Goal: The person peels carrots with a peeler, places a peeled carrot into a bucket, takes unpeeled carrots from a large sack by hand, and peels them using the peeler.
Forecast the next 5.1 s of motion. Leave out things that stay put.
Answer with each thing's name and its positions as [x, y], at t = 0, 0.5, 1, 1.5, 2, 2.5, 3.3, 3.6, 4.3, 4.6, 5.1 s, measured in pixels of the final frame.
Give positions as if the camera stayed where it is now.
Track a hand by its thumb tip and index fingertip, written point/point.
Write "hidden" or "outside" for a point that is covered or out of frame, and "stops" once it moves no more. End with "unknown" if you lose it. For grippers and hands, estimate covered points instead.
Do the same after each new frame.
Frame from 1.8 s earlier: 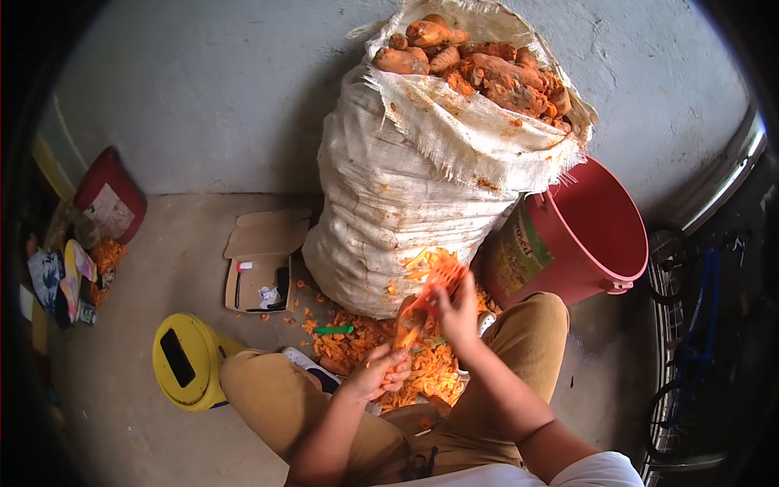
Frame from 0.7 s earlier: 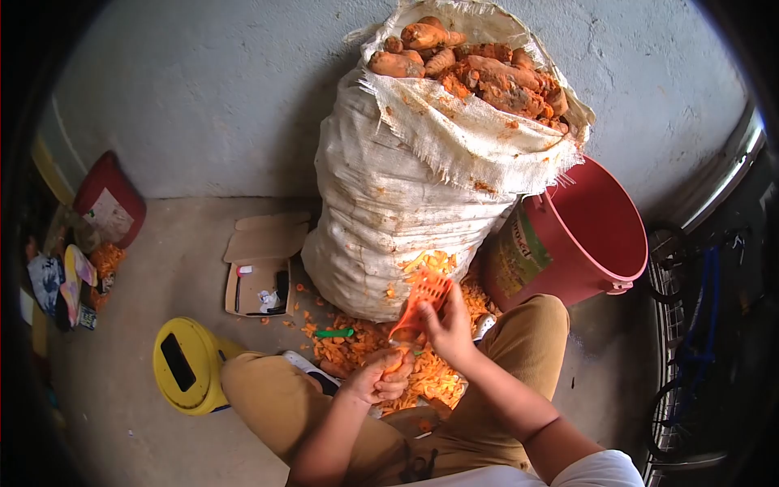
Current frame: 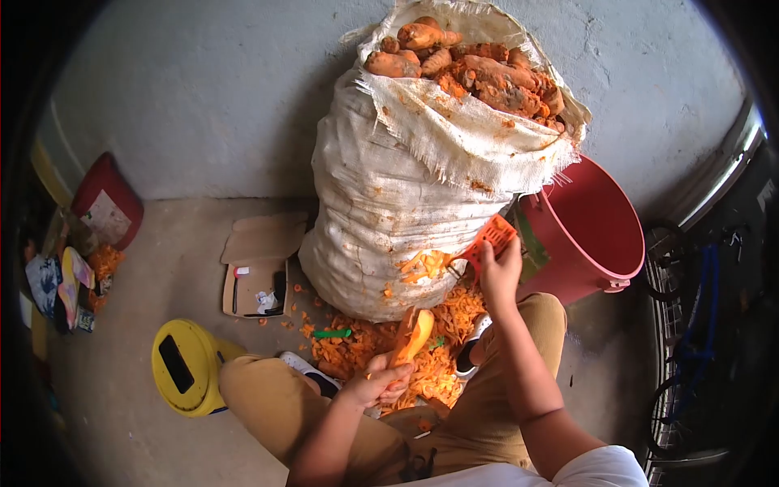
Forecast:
carrot: [410, 341] [405, 343] [412, 336] [399, 342] [395, 351] [407, 335] [408, 337] [402, 334] [384, 327] [388, 331] [390, 343]
orange plastic peeler: [482, 246] [433, 295] [449, 268] [417, 298] [410, 313] [435, 280] [436, 276] [488, 254] [442, 276] [417, 300] [408, 308]
left hand: [410, 367]/[408, 372] [415, 360]/[410, 362] [415, 362]/[409, 363] [406, 357]/[405, 357] [407, 358]/[406, 361] [411, 356]/[406, 358] [404, 358]/[399, 360] [400, 365]/[393, 368] [389, 350]/[371, 342] [397, 347]/[395, 349] [399, 353]/[396, 350]
right hand: [485, 241]/[495, 235] [434, 289]/[447, 277] [457, 259]/[460, 253] [423, 288]/[428, 276] [406, 307]/[419, 289] [435, 275]/[446, 268] [440, 266]/[442, 254] [496, 244]/[499, 242] [445, 271]/[455, 263] [422, 288]/[429, 277] [413, 301]/[428, 294]

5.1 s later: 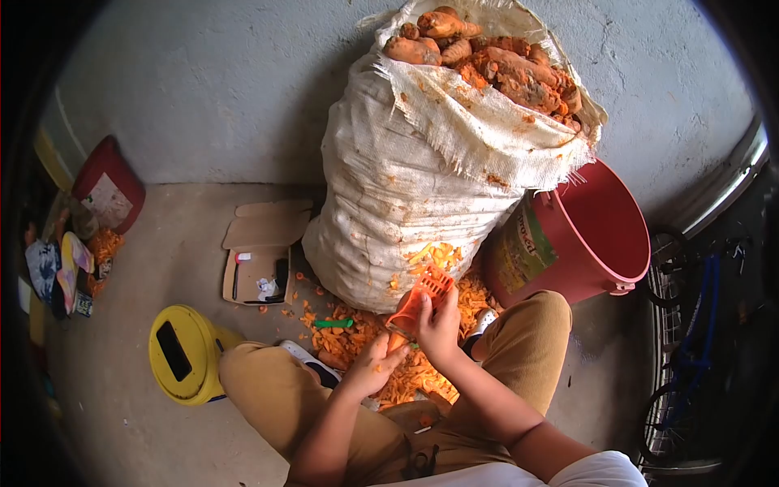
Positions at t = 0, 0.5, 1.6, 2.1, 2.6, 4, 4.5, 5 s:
carrot: [398, 337] [414, 329] [416, 325] [416, 321] [409, 327] [403, 338] [404, 339] [408, 328]
orange plastic peeler: [419, 302] [450, 273] [455, 267] [474, 259] [440, 281] [419, 294] [425, 284] [465, 263]
right hand: [424, 295]/[439, 288] [455, 269]/[468, 261] [463, 258]/[466, 252] [475, 254]/[479, 247] [443, 276]/[457, 254] [423, 293]/[439, 280] [428, 286]/[439, 275] [471, 260]/[485, 252]

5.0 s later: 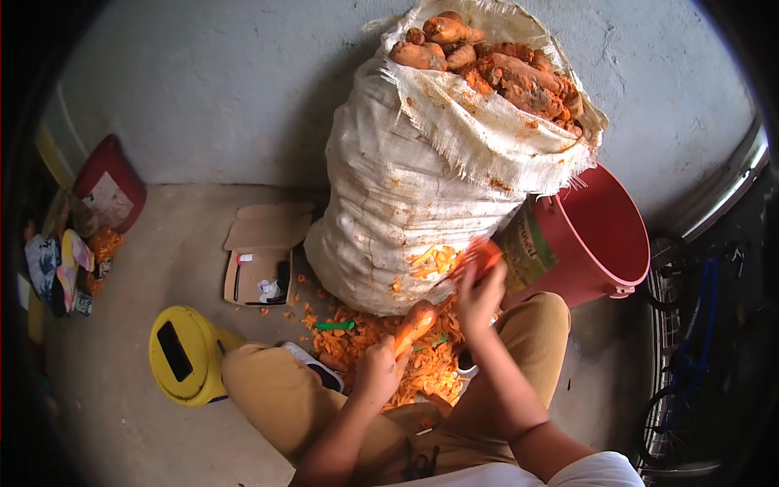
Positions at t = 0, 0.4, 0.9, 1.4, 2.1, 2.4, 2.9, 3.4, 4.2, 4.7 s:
carrot: [411, 330] [413, 330] [416, 327] [424, 323] [423, 322] [406, 324] [406, 332] [407, 331] [412, 347] [409, 340]
orange plastic peeler: [469, 265] [460, 273] [444, 278] [456, 273] [445, 278] [448, 272] [510, 246] [509, 237] [447, 283] [462, 279]
left hand: [407, 351]/[394, 352] [410, 350]/[398, 351] [415, 342]/[403, 344] [421, 344]/[405, 346] [428, 346]/[428, 341] [417, 334]/[409, 328] [404, 345]/[394, 338] [411, 346]/[404, 339] [397, 331]/[425, 348] [419, 349]/[415, 336]
right hand: [474, 263]/[489, 255] [460, 273]/[475, 261] [447, 274]/[459, 273] [460, 266]/[463, 264] [450, 266]/[451, 259] [455, 263]/[456, 258] [514, 244]/[516, 242] [510, 235]/[511, 233] [457, 267]/[455, 261] [473, 265]/[474, 261]

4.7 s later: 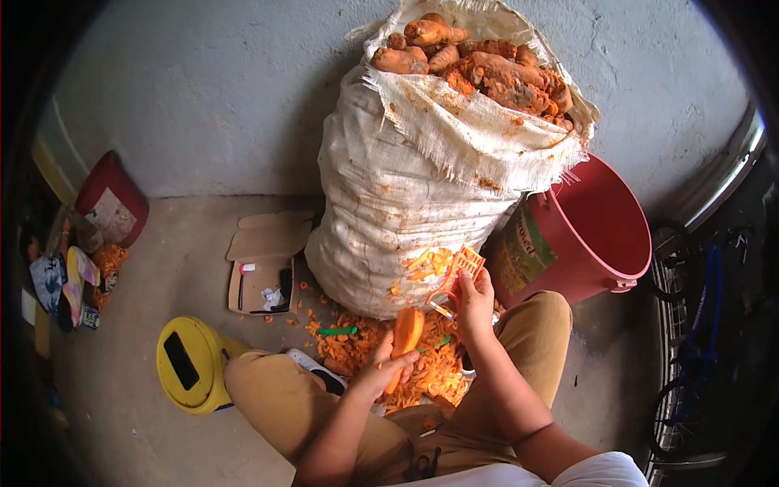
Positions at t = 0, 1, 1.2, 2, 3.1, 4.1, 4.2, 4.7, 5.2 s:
orange plastic peeler: [454, 281] [488, 240] [433, 283] [483, 240] [437, 281] [428, 291] [430, 285] [460, 258] [438, 270]
left hand: [414, 351]/[410, 339] [393, 343]/[403, 365] [396, 342]/[406, 366] [385, 339]/[397, 362] [390, 331]/[407, 343] [411, 346]/[413, 346] [409, 348]/[414, 349] [409, 356]/[414, 354] [404, 345]/[409, 355]
right hand: [465, 266]/[466, 263] [478, 250]/[494, 233] [439, 294]/[455, 261] [479, 250]/[489, 231] [438, 286]/[448, 266] [431, 295]/[438, 275] [435, 291]/[444, 271] [460, 266]/[470, 251] [440, 270]/[444, 256]

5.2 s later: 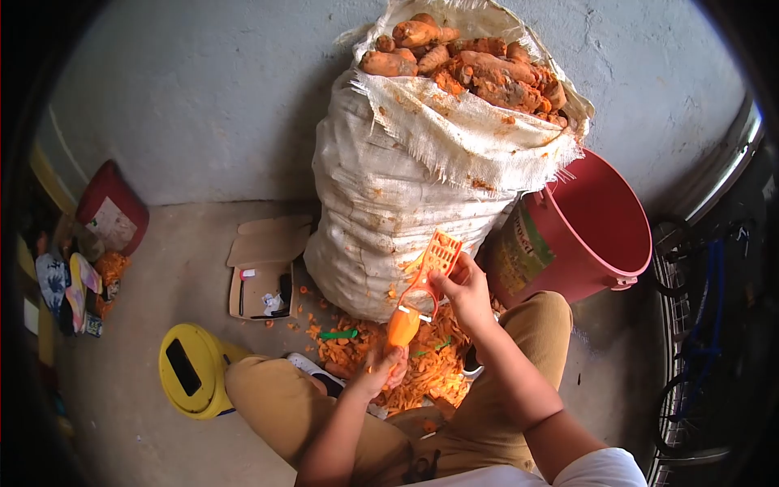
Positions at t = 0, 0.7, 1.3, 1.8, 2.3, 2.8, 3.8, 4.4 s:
carrot: [399, 335] [406, 345] [401, 335] [394, 334] [395, 347] [398, 345] [404, 338] [418, 339]
orange plastic peeler: [431, 273] [469, 240] [472, 253] [432, 298] [412, 318] [420, 311] [431, 290] [453, 276]
left hand: [399, 349]/[405, 359] [404, 359]/[402, 355] [405, 350]/[389, 340] [411, 353]/[399, 331] [406, 359]/[399, 335] [404, 355]/[400, 343] [408, 353]/[398, 349] [417, 362]/[403, 360]
right hand: [433, 273]/[437, 259] [467, 241]/[473, 234] [471, 257]/[475, 248] [437, 294]/[443, 275] [414, 325]/[430, 309] [423, 314]/[445, 292] [431, 297]/[448, 277] [450, 286]/[462, 269]

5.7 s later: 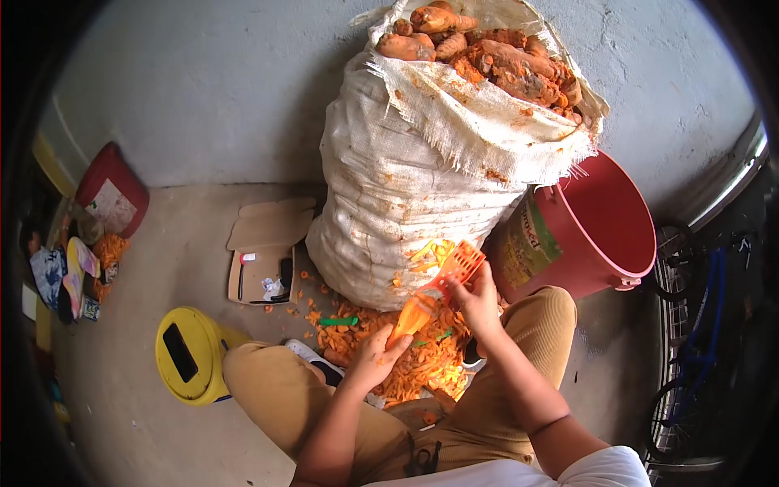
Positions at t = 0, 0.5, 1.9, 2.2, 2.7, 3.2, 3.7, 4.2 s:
carrot: [409, 321] [398, 335] [411, 329] [404, 332] [397, 334] [407, 318] [393, 314] [390, 310]
orange plastic peeler: [448, 275] [424, 301] [441, 280] [528, 236] [421, 301] [467, 253] [430, 268] [405, 323]
left hand: [408, 338]/[397, 341] [409, 337]/[400, 337] [412, 346]/[398, 348] [401, 348]/[391, 351] [411, 340]/[401, 340] [406, 339]/[395, 341] [397, 332]/[387, 333] [393, 332]/[386, 326]
right hand: [450, 276]/[462, 264] [423, 307]/[441, 290] [441, 283]/[456, 272] [532, 236]/[544, 232] [426, 300]/[445, 280] [472, 253]/[482, 237] [439, 273]/[441, 260] [413, 330]/[422, 320]

